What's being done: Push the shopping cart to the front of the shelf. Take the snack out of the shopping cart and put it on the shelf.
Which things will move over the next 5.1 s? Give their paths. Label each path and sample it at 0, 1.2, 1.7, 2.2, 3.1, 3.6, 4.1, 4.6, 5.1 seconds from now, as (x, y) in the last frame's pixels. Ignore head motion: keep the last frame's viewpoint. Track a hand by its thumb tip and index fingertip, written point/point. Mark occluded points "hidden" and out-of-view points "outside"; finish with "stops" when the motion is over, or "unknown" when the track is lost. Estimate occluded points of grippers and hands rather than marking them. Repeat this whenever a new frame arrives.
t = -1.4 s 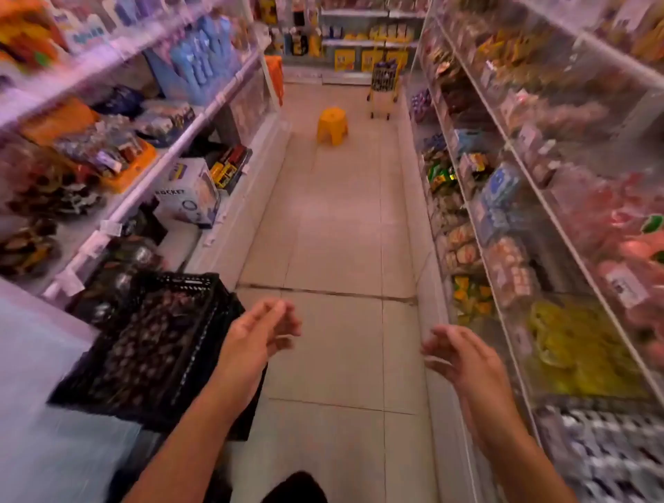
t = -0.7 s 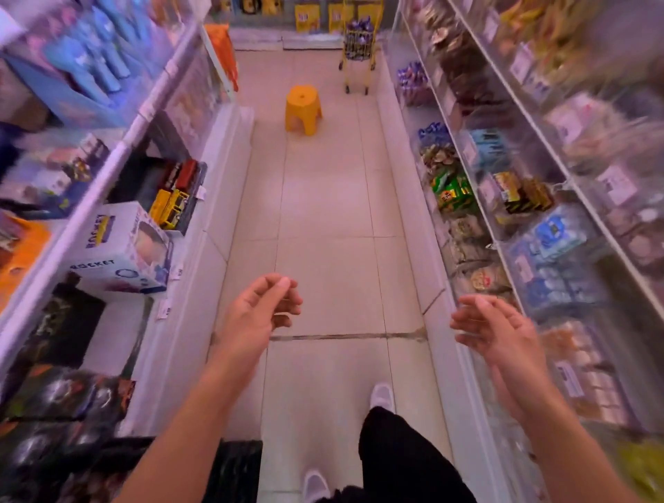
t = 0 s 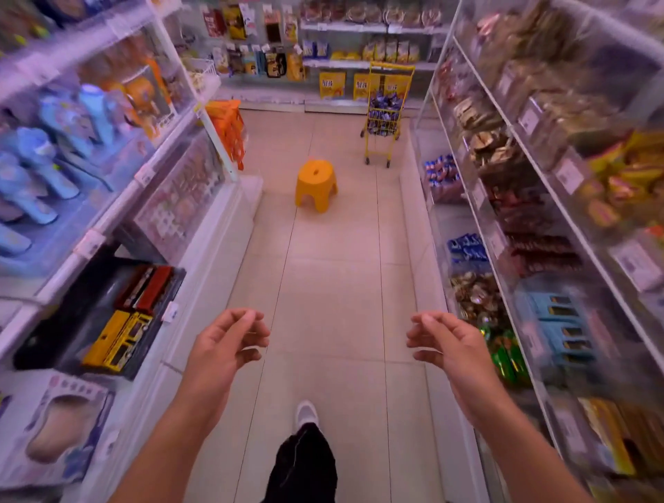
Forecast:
left hand: (250, 316)/(261, 319) (321, 75)/(326, 73) (367, 38)/(370, 39) (373, 24)/(376, 24) (389, 113)/(387, 114) (388, 113)/(387, 114) (389, 119)/(387, 120) (404, 126)/(415, 118) (400, 126)/(414, 114)
right hand: (426, 320)/(411, 322) (393, 82)/(388, 81) (417, 60)/(412, 58) (412, 43)/(408, 42) (393, 116)/(397, 113) (393, 118)/(396, 116) (394, 126)/(399, 118) (406, 129)/(412, 127) (414, 133)/(415, 130)

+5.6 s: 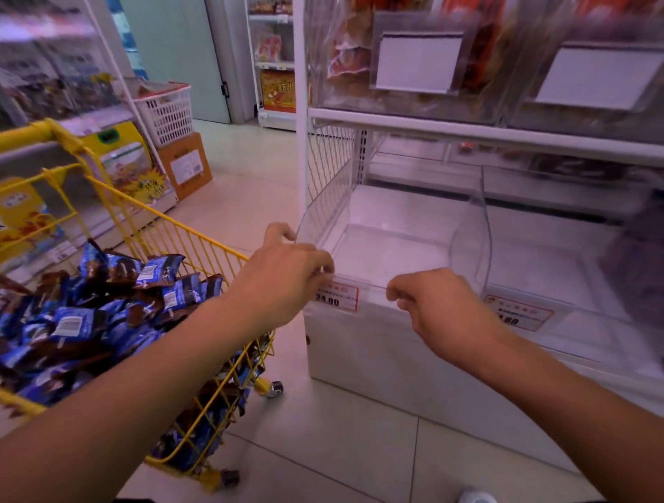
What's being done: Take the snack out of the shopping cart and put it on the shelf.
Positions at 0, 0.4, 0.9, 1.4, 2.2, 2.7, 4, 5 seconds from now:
bunch of blue-brown snack packets: hidden hidden hidden (143, 289) (211, 206) (333, 228) (332, 213) (362, 206)
left hand: (330, 270)/(331, 267) (271, 234)/(272, 210) (118, 363)/(124, 309) (105, 297)/(122, 278) (174, 207)/(188, 208) (302, 219)/(304, 218) (356, 238)/(339, 192) (306, 236)/(308, 241)
right hand: (407, 299)/(387, 296) (340, 275)/(341, 251) (181, 369)/(156, 280) (163, 300)/(156, 277) (251, 197)/(232, 186) (361, 225)/(340, 191) (338, 216)/(333, 186) (343, 213)/(362, 203)

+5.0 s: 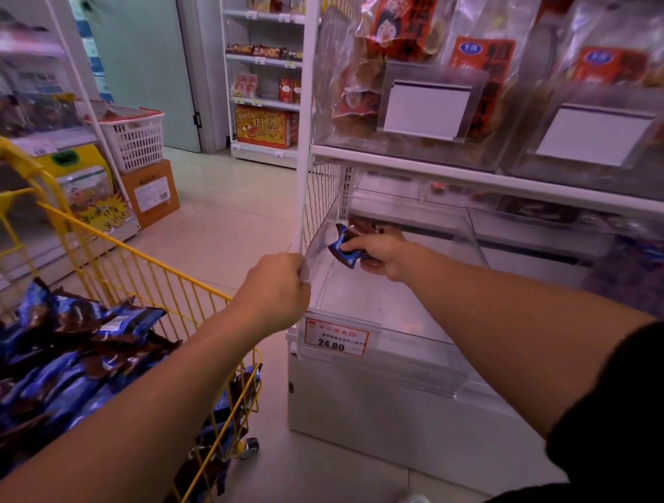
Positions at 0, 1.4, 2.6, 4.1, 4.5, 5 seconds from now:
bunch of blue-brown snack packets: (356, 244) (355, 262) (345, 260) stops
bunch of blue-brown snack packets: hidden hidden hidden (123, 306) (266, 283) (335, 253)
left hand: (304, 276)/(306, 281) (300, 281)/(302, 282) (83, 409)/(77, 347) (109, 362)/(95, 321) (266, 246)/(279, 246) (307, 251)/(312, 231)
right hand: (338, 250)/(355, 240) (348, 281)/(373, 265) outside/(62, 364) (158, 293)/(137, 303) (281, 312)/(294, 243) (337, 269)/(324, 232)

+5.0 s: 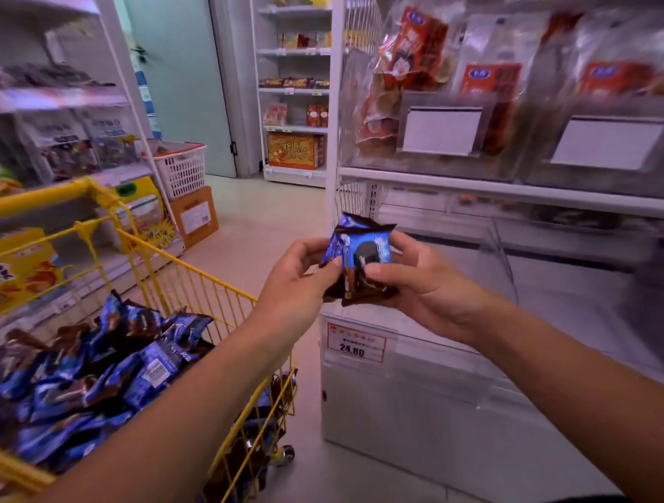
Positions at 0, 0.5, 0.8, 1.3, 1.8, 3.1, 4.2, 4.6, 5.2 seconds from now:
bunch of blue-brown snack packets: (360, 259) (374, 247) (374, 289) (365, 292) stops
bunch of blue-brown snack packets: hidden hidden hidden hidden hidden (158, 327) (365, 284) (366, 287) (358, 289)
left hand: (336, 260)/(340, 242) (327, 222)/(337, 237) (331, 295)/(323, 304) (322, 292)/(322, 306) (297, 263)/(287, 277) (162, 305)/(173, 332) (380, 284)/(362, 271) (363, 268)/(359, 272) (329, 252)/(355, 276)
right hand: (363, 275)/(351, 243) (364, 260)/(370, 231) (371, 311)/(379, 285) (359, 306)/(376, 286) (359, 251)/(371, 245) (228, 439)/(222, 404) (369, 258)/(344, 271) (397, 268)/(374, 260) (395, 267)/(361, 267)

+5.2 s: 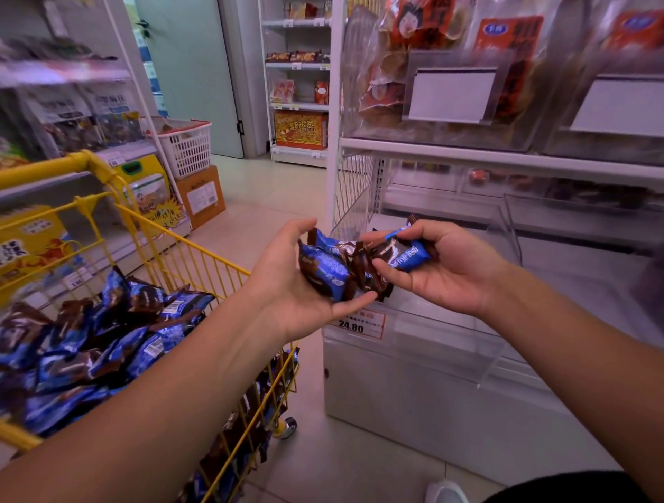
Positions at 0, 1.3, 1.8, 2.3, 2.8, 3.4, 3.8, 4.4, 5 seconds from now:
bunch of blue-brown snack packets: (358, 264) (358, 254) (353, 234) (354, 259) (357, 261) (357, 278) (357, 284) (367, 282) (367, 282)
left hand: (328, 226)/(355, 252) (365, 273)/(345, 246) (348, 237)/(334, 237) (334, 239)/(342, 237) (312, 204)/(332, 218) (323, 266)/(329, 268) (323, 265)/(329, 265) (167, 374)/(163, 330) (127, 399)/(152, 323)
right hand: (396, 242)/(362, 243) (370, 240)/(356, 229) (377, 219)/(367, 221) (373, 252)/(353, 234) (348, 271)/(348, 240) (348, 294)/(365, 268) (346, 301)/(344, 260) (191, 390)/(183, 344) (203, 414)/(144, 340)

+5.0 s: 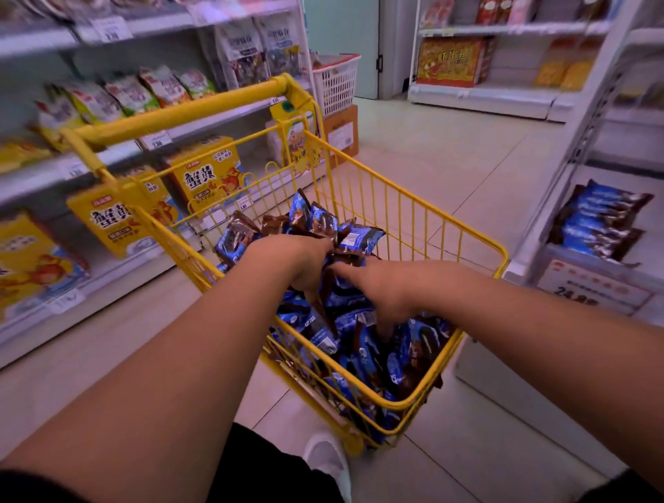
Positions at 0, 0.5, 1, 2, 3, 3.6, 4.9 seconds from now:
bunch of blue-brown snack packets: hidden hidden (315, 267) (586, 171) outside outside outside
left hand: (316, 310)/(331, 249) (335, 301)/(340, 262) (323, 277)/(323, 247) (545, 155)/(583, 164) outside (645, 160)/outside outside/(660, 107)
right hand: (381, 343)/(328, 262) (390, 299)/(381, 280) (374, 294)/(374, 294) outside/(602, 166) outside outside (602, 281)/(616, 274)

